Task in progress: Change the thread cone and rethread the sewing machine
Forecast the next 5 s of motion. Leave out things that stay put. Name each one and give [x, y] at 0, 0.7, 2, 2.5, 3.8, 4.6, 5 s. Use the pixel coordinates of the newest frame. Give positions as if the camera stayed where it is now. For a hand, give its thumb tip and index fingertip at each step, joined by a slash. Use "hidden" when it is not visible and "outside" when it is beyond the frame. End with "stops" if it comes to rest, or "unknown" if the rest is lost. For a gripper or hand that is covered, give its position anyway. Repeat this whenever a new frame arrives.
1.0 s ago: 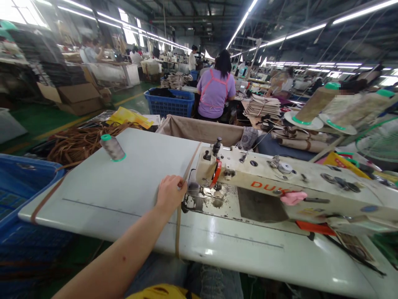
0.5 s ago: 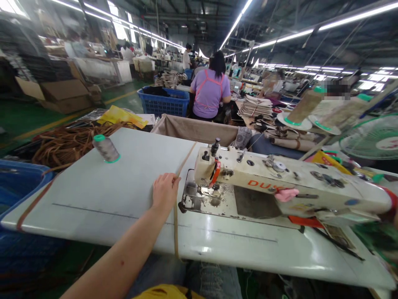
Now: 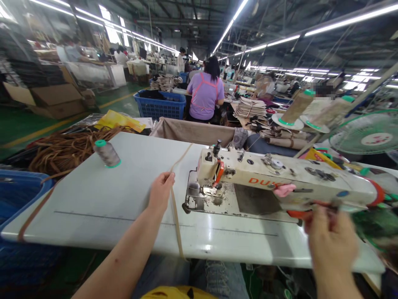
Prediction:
long tan strap: [172, 183] [170, 189] [166, 192] [170, 198] [177, 204] [171, 208] [172, 209]
pink thread snips: [326, 205] [201, 204] [195, 200] [194, 214] [185, 206] [179, 215] [179, 217]
left hand: [174, 173]/[173, 177] [168, 190]/[169, 187] [165, 199]/[166, 190] [170, 205]/[172, 199] [175, 213]/[180, 206] [172, 222]/[179, 213] [173, 223]/[181, 213]
right hand: [290, 210]/[287, 205] [203, 207]/[207, 209] [196, 201]/[195, 204] [196, 210]/[196, 218] [188, 209]/[188, 210] [181, 217]/[183, 221] [180, 219]/[182, 222]

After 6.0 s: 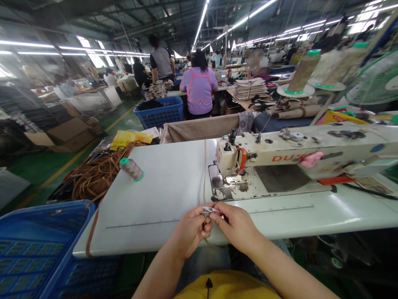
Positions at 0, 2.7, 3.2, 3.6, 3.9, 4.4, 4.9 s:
long tan strap: [205, 203] [203, 194] stops
pink thread snips: [213, 211] hidden hidden [301, 205] [301, 205] [268, 201] [278, 216]
beige thread cone with green core: [344, 66] hidden hidden [289, 215] [296, 255] [275, 242] [268, 234]

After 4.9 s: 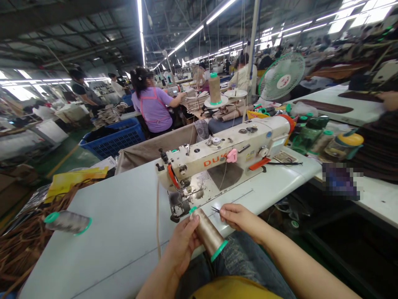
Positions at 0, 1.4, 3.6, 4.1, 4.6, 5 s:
pink thread snips: [219, 211] [218, 191] stops
beige thread cone with green core: [208, 233] [228, 228] hidden hidden hidden hidden
grey thread cone with green core: [69, 222] [69, 222] [69, 222] [67, 220] [114, 218] [139, 226]
left hand: [200, 214]/[205, 216] [221, 232]/[213, 216] [109, 231]/[100, 226] [82, 215]/[60, 218] [108, 215]/[116, 213] [135, 224]/[144, 217]
right hand: [218, 208]/[223, 219] [223, 243]/[225, 226] unknown

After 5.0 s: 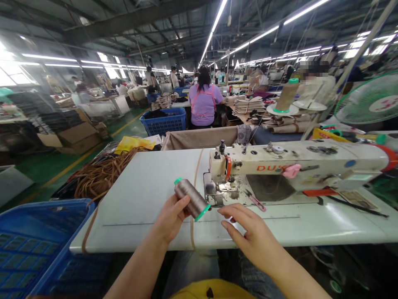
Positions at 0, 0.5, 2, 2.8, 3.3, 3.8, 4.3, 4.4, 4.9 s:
grey thread cone with green core: [192, 199] [202, 202] [208, 208] [210, 206] [207, 202] [210, 200] [206, 198] [207, 199] [220, 214]
left hand: [189, 195]/[191, 193] [207, 200]/[199, 194] [215, 206]/[207, 202] [214, 200]/[205, 198] [211, 194]/[205, 194] [215, 194]/[207, 193] [214, 196]/[202, 192] [216, 199]/[204, 193] [220, 207]/[224, 206]
right hand: [227, 220]/[219, 214] [222, 216]/[217, 213] [224, 218]/[226, 220] [229, 224]/[225, 220] [228, 225]/[227, 227] [216, 223]/[209, 221] [219, 222]/[219, 228] [220, 220]/[221, 226] [228, 211]/[228, 216]

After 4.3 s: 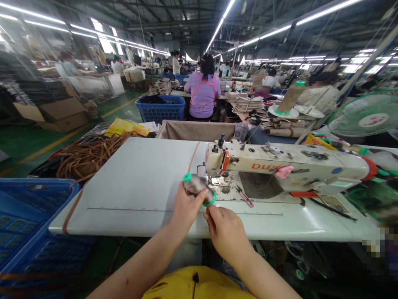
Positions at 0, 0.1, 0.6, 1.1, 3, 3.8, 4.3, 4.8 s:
grey thread cone with green core: [200, 189] [201, 190] [211, 206] [217, 201] [326, 90] [327, 96] [328, 100] [328, 100]
left hand: [207, 189]/[196, 183] [209, 192]/[198, 185] [213, 199]/[216, 199] [220, 218]/[215, 186] unknown
right hand: [209, 213]/[209, 219] [211, 212]/[211, 217] [220, 204]/[219, 208] [243, 197]/[238, 206] [323, 87]/[343, 77] unknown

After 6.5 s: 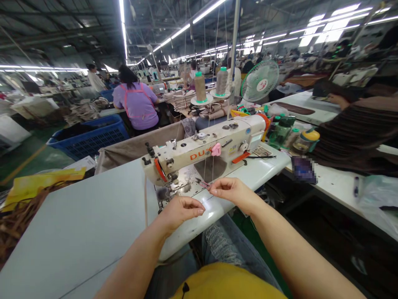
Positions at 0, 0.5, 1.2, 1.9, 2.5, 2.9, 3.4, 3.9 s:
left hand: [207, 212]/[204, 210] [209, 202]/[207, 199] [216, 200]/[215, 200] [212, 192]/[210, 192] [215, 183]/[211, 182] [208, 168]/[212, 169] [212, 153]/[213, 148] [216, 143]/[211, 146]
right hand: [210, 192]/[212, 192] [210, 192]/[212, 193] [209, 187]/[210, 187] [211, 192]/[207, 194] [208, 196]/[210, 201] [216, 167]/[214, 169] [215, 147]/[216, 153] [217, 151]/[216, 153]

